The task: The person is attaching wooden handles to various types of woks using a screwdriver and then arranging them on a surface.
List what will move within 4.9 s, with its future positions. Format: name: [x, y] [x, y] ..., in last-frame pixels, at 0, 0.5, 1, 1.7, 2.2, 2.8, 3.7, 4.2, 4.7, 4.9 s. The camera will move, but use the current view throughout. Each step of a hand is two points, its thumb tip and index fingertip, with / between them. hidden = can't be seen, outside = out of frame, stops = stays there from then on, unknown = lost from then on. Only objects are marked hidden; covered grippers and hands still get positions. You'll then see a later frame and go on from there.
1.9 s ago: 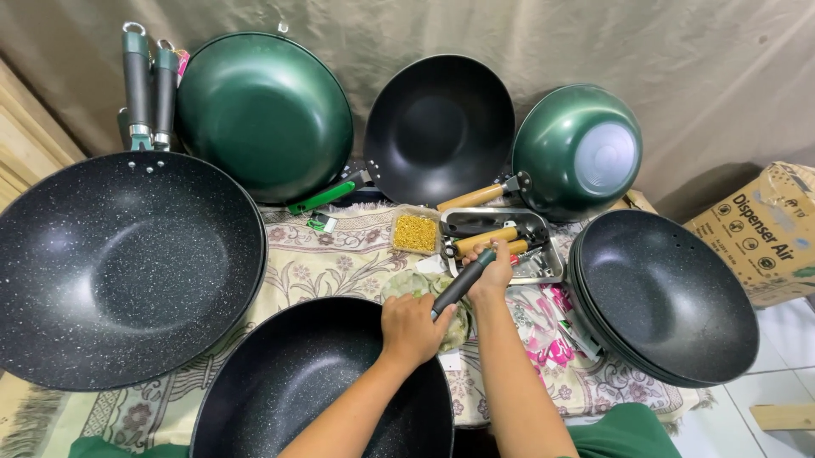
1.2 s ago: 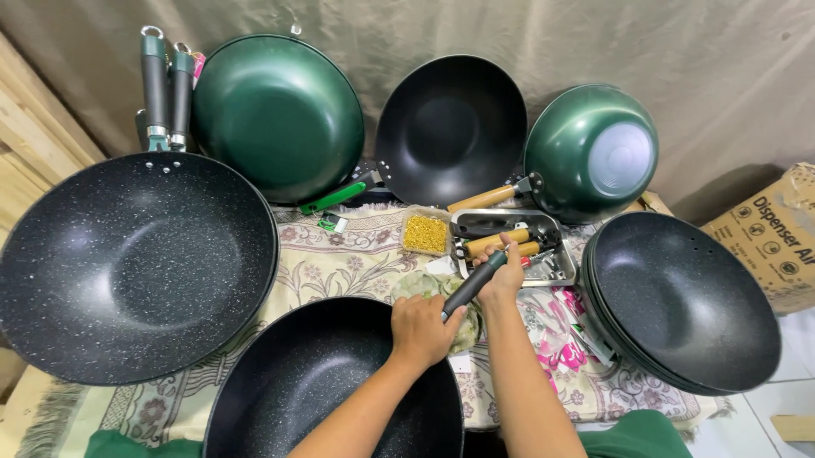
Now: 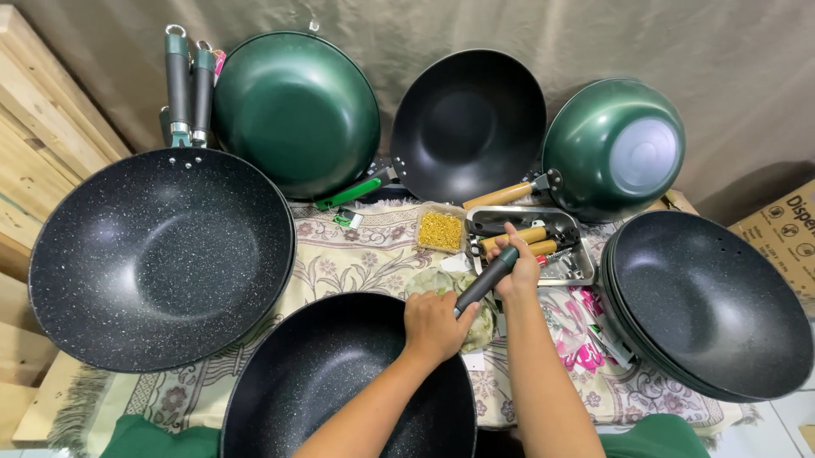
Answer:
right hand: [511, 237]/[508, 225] [531, 238]/[512, 229] [528, 232]/[509, 233] [532, 238]/[512, 228] [533, 243]/[514, 230] [538, 245]/[519, 237] [537, 244]/[517, 239] [513, 234]/[502, 229] [513, 231]/[502, 229] [531, 237]/[512, 228]

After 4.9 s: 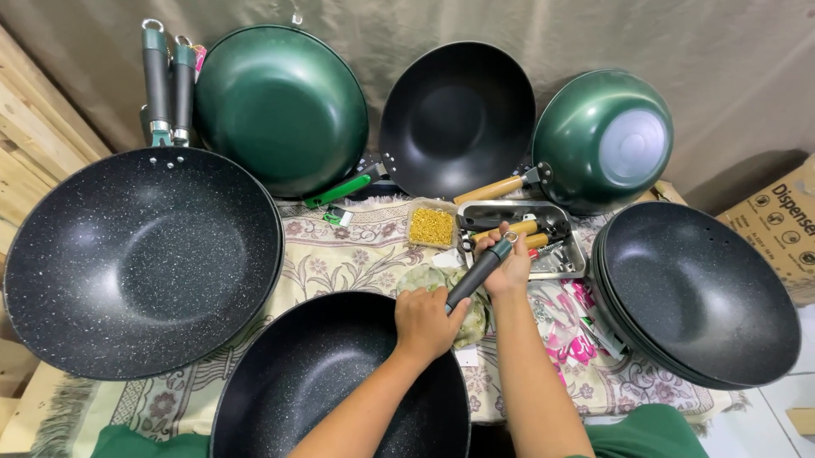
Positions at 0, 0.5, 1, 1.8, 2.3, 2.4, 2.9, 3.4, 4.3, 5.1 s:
right hand: [523, 231]/[503, 223] [503, 231]/[508, 239] [521, 235]/[502, 217] [500, 227]/[495, 232] [522, 227]/[501, 234] [520, 225]/[500, 234] [496, 231]/[511, 226] [523, 229]/[503, 228] [520, 234]/[500, 222] [513, 223]/[503, 236]

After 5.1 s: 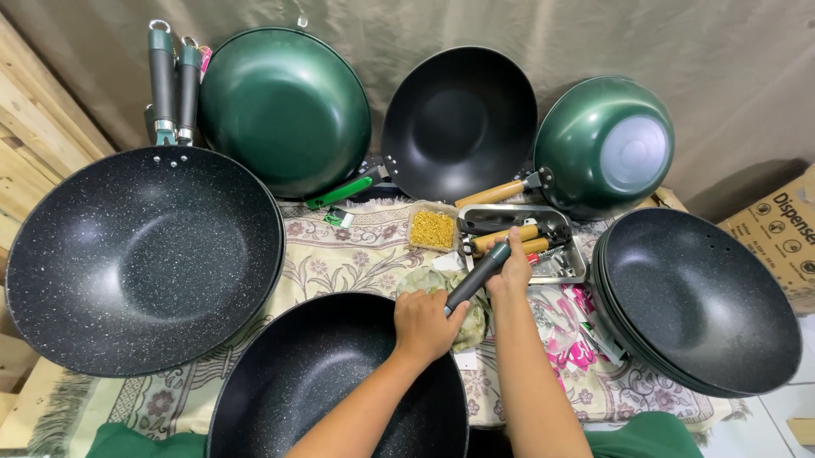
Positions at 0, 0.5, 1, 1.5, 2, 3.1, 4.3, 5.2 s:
right hand: [514, 227]/[504, 239] [507, 229]/[506, 223] [525, 238]/[504, 232] [525, 236]/[506, 240] [510, 228]/[510, 241] [528, 238]/[503, 237] [504, 233]/[506, 224] [523, 239]/[510, 235]

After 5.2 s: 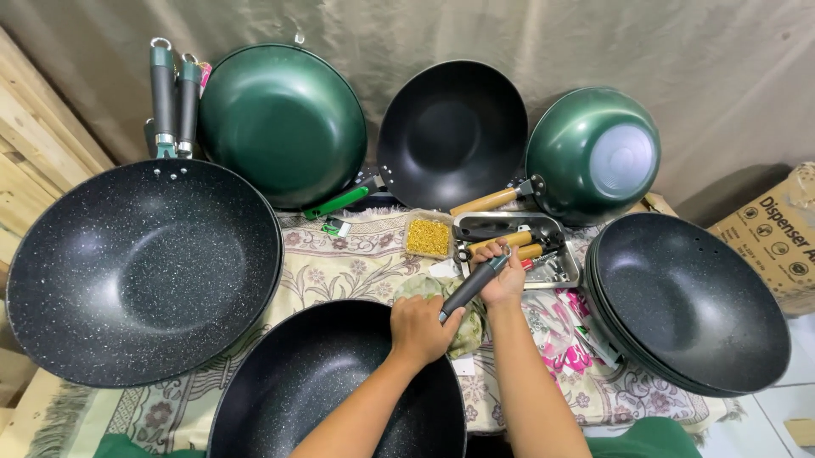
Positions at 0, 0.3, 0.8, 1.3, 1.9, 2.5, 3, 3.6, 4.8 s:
right hand: [517, 245]/[504, 240] [518, 246]/[505, 241] [517, 248]/[506, 246] [518, 250]/[506, 243] [516, 244]/[507, 248] [506, 238]/[497, 233] [500, 242]/[498, 235] stops

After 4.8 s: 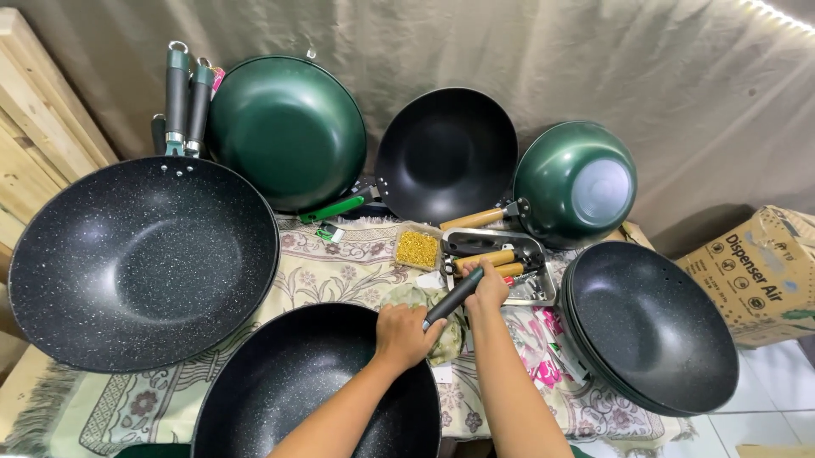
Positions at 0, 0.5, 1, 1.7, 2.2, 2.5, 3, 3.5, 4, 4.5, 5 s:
left hand: [444, 321]/[423, 325] [443, 319]/[422, 321] [442, 315]/[420, 322] [440, 313]/[418, 320] [438, 314]/[417, 320] [442, 323]/[419, 318] [428, 329]/[412, 326] [430, 330]/[414, 326] [446, 362]/[415, 320] [440, 352]/[415, 321] [444, 346]/[410, 319]
right hand: [481, 258]/[481, 265] [494, 260]/[484, 265] [491, 258]/[476, 248] [493, 253]/[478, 257] [485, 251]/[474, 260] [490, 251]/[469, 253] [490, 253]/[470, 262] [485, 254]/[468, 257] [486, 257]/[468, 263] [481, 260]/[475, 267] [486, 260]/[492, 259]

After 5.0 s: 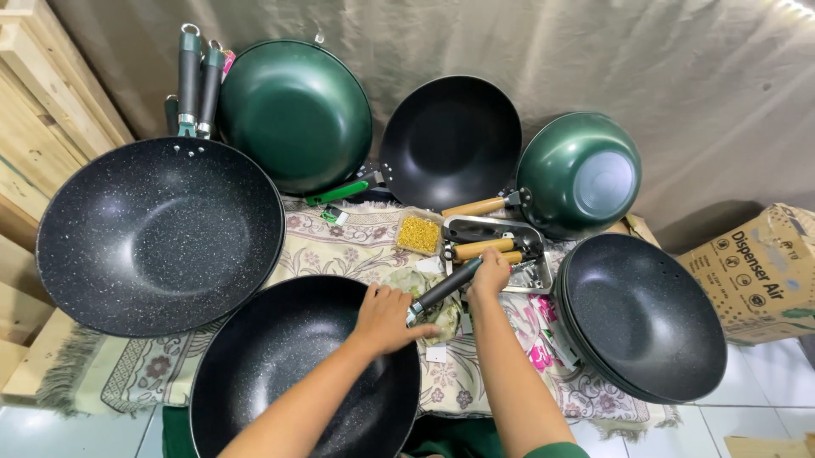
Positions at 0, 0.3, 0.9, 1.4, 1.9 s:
left hand: [439, 327]/[408, 301] [415, 272]/[408, 265] [396, 252]/[401, 242] [398, 259]/[403, 249] [415, 246]/[416, 223]
right hand: [486, 248]/[492, 247] [478, 237]/[478, 226] [418, 239]/[416, 239] [418, 239]/[418, 241] [419, 229]/[421, 231]

